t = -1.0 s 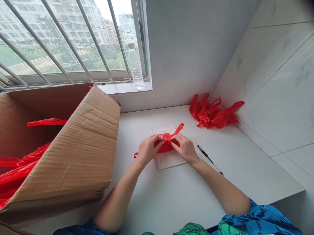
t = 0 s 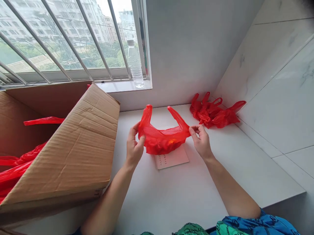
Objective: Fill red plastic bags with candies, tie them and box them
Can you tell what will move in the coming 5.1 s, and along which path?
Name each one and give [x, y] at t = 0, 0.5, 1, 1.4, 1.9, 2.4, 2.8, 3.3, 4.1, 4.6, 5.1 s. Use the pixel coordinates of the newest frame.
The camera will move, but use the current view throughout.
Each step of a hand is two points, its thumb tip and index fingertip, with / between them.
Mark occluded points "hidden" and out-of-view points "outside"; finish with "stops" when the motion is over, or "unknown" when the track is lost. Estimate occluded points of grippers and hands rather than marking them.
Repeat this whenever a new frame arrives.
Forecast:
red plastic bag of candies: [163, 139] [164, 143] [166, 142] [165, 143] [163, 146] [168, 144] [169, 143] [169, 144] [168, 143] [169, 145] [167, 143]
left hand: [145, 133]/[144, 123] [153, 146]/[164, 148] [158, 145]/[163, 141] [148, 147]/[155, 140] [157, 148]/[154, 151] [158, 152]/[156, 143] [158, 147]/[156, 146] [162, 157]/[160, 146] [160, 147]/[160, 137] [161, 149]/[161, 139] [152, 151]/[150, 148]
right hand: [192, 128]/[191, 129] [171, 146]/[172, 149] [182, 142]/[177, 134] [188, 147]/[179, 139] [171, 145]/[171, 147] [171, 146]/[169, 137] [174, 135]/[178, 140] [178, 146]/[180, 147] [176, 146]/[174, 147] [174, 147]/[173, 144] [183, 138]/[185, 139]

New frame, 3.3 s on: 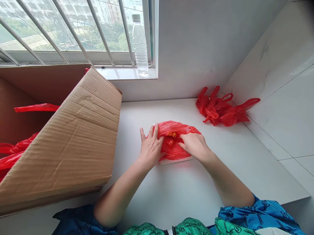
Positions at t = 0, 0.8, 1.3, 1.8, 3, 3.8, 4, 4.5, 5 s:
red plastic bag of candies: [173, 140] [173, 139] [173, 141] [173, 139] [171, 138] [170, 149] [172, 146] stops
left hand: [165, 152]/[163, 141] [163, 142]/[164, 132] [164, 144]/[165, 134] [155, 146]/[153, 143] [148, 117]/[147, 119] [171, 110]/[166, 113] [179, 119]/[176, 121] [173, 119]/[172, 123] [176, 120]/[176, 117]
right hand: [182, 142]/[183, 144] [180, 142]/[178, 143] [178, 143]/[177, 139] [189, 134]/[191, 135] [189, 138]/[191, 142] [163, 127]/[163, 109] [181, 110]/[172, 107] [187, 115]/[180, 121] [182, 120]/[177, 121]

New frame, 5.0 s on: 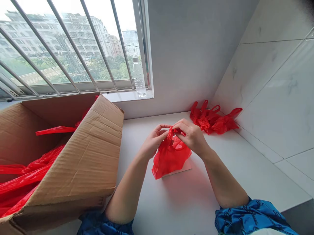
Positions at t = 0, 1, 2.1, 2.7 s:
red plastic bag of candies: [171, 155] [165, 145] [169, 150] [170, 148]
left hand: [171, 131]/[171, 129] [150, 124]/[146, 121] [165, 145]/[166, 136] [165, 147]/[165, 138]
right hand: [176, 131]/[172, 132] [194, 136]/[191, 138] [169, 148]/[166, 136] [169, 150]/[166, 137]

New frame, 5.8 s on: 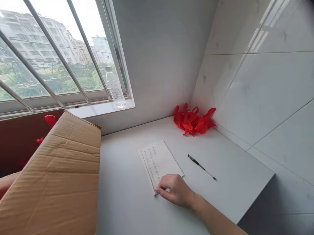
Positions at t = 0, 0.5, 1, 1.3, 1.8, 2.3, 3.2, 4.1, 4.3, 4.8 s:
red plastic bag of candies: [204, 124] [206, 124] [195, 130] [160, 185] [156, 180] [156, 174] [155, 170] [159, 183] [161, 180] [163, 171]
right hand: [157, 189]/[160, 197] [208, 115]/[209, 116] [199, 125]/[191, 119] [176, 150]/[170, 148] [164, 183]/[162, 172] [167, 174]/[164, 170] [172, 161]/[171, 162] [163, 183]/[163, 180] [165, 178]/[166, 179] [172, 168]/[172, 160]

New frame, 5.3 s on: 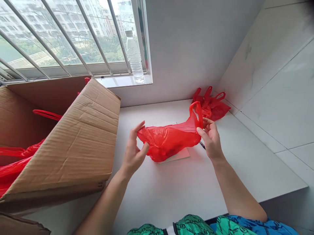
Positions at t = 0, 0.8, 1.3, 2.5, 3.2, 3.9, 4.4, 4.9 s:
red plastic bag of candies: [169, 140] [172, 147] [171, 140] [166, 141] [172, 141] stops
dark red candy with white emblem: hidden hidden hidden hidden [184, 129] [168, 142] stops
left hand: [148, 140]/[145, 123] [166, 168]/[162, 166] [170, 150]/[171, 148] [164, 160]/[166, 150] [165, 160]/[166, 151] [165, 144]/[161, 152] [161, 154]/[158, 158] [161, 154]/[160, 148]
right hand: [200, 128]/[202, 119] [183, 156]/[176, 139] [179, 139]/[176, 132] [167, 138]/[164, 131] [183, 135]/[182, 129] [169, 135]/[171, 141] [182, 137]/[183, 140] unknown

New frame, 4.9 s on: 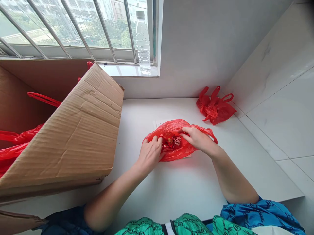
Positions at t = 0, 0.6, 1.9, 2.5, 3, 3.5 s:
left hand: [162, 151]/[161, 145] [160, 148]/[161, 145] [164, 138]/[165, 140] [167, 138]/[168, 131] [164, 143]/[166, 138] [160, 152]/[166, 142]

